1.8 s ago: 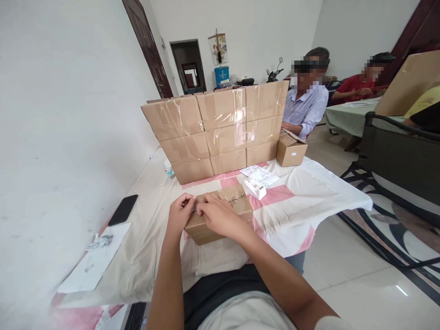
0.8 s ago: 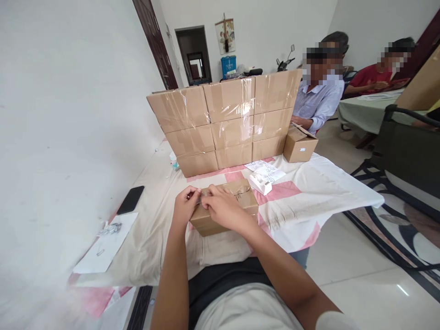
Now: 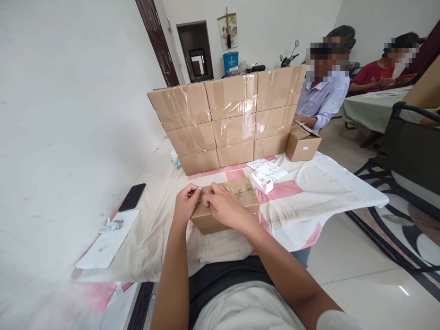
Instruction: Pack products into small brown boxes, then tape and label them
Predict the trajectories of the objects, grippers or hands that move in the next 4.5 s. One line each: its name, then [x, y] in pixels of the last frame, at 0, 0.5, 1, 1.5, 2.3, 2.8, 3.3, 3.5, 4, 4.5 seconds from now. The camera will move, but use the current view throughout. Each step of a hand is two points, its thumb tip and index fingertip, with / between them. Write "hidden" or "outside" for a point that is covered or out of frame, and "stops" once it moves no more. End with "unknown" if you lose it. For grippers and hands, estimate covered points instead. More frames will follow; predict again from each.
right hand: [213, 203]/[206, 207] [214, 202]/[206, 206] [213, 203]/[206, 205] [213, 203]/[205, 205] [213, 202]/[206, 204] [211, 200]/[207, 197] [210, 200]/[206, 195] [210, 199]/[206, 195] [209, 200]/[206, 195] [209, 201]/[208, 201]

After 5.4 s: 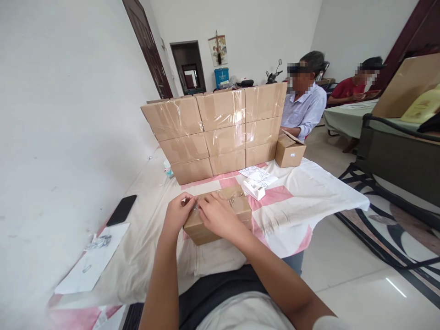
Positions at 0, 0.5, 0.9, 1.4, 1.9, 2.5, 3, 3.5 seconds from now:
right hand: [201, 210]/[199, 207] [201, 209]/[200, 206] [200, 209]/[199, 206] [200, 209]/[200, 206] [201, 209]/[199, 206] [201, 208]/[200, 208] [202, 209]/[199, 209] [212, 236]/[221, 238]

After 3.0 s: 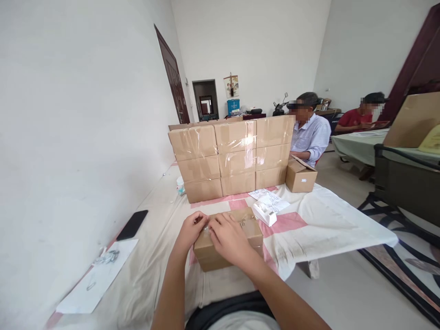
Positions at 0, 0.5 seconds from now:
right hand: [213, 229]/[210, 229] [224, 259]/[233, 263]

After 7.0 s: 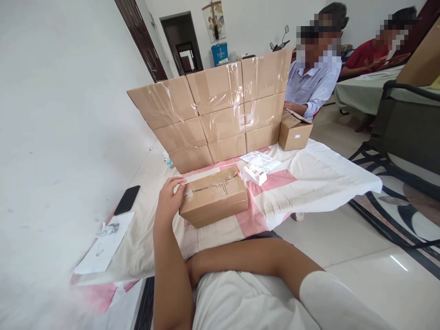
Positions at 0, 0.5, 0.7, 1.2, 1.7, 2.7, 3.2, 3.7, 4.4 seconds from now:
small brown taped cardboard box: [214, 197] [214, 197] [214, 197] [212, 187] [211, 178] [208, 187] stops
left hand: [183, 183]/[187, 183] [184, 193]/[185, 194] [187, 198]/[185, 199] [189, 192]/[191, 193] [191, 181]/[191, 180] [187, 179]/[181, 171] [193, 176]/[191, 177] stops

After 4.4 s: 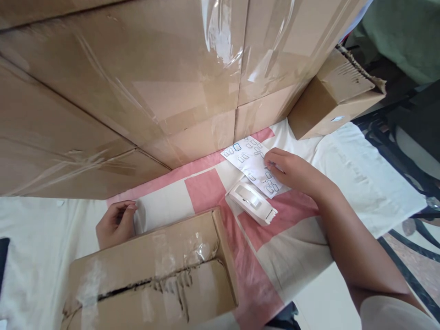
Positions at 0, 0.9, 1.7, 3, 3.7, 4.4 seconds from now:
small white label sticker: hidden [240, 240] [231, 244] [230, 258] stops
right hand: [274, 168]/[271, 172] [249, 234]/[235, 220] [237, 242]/[222, 235] [232, 274]/[225, 252] stops

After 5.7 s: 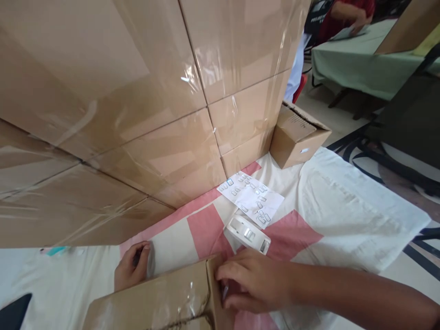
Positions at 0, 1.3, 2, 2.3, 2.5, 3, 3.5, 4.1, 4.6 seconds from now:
small white label sticker: [224, 291] [223, 292] [222, 291] [221, 292] [221, 292] [224, 295] [229, 303] hidden hidden
right hand: [224, 314]/[217, 285] [225, 307]/[217, 284] [224, 303]/[214, 283] [225, 299]/[215, 282] [223, 306]/[216, 283] [226, 311]/[225, 290] [233, 306]/[243, 305] [227, 307]/[232, 309] [226, 312]/[231, 311]

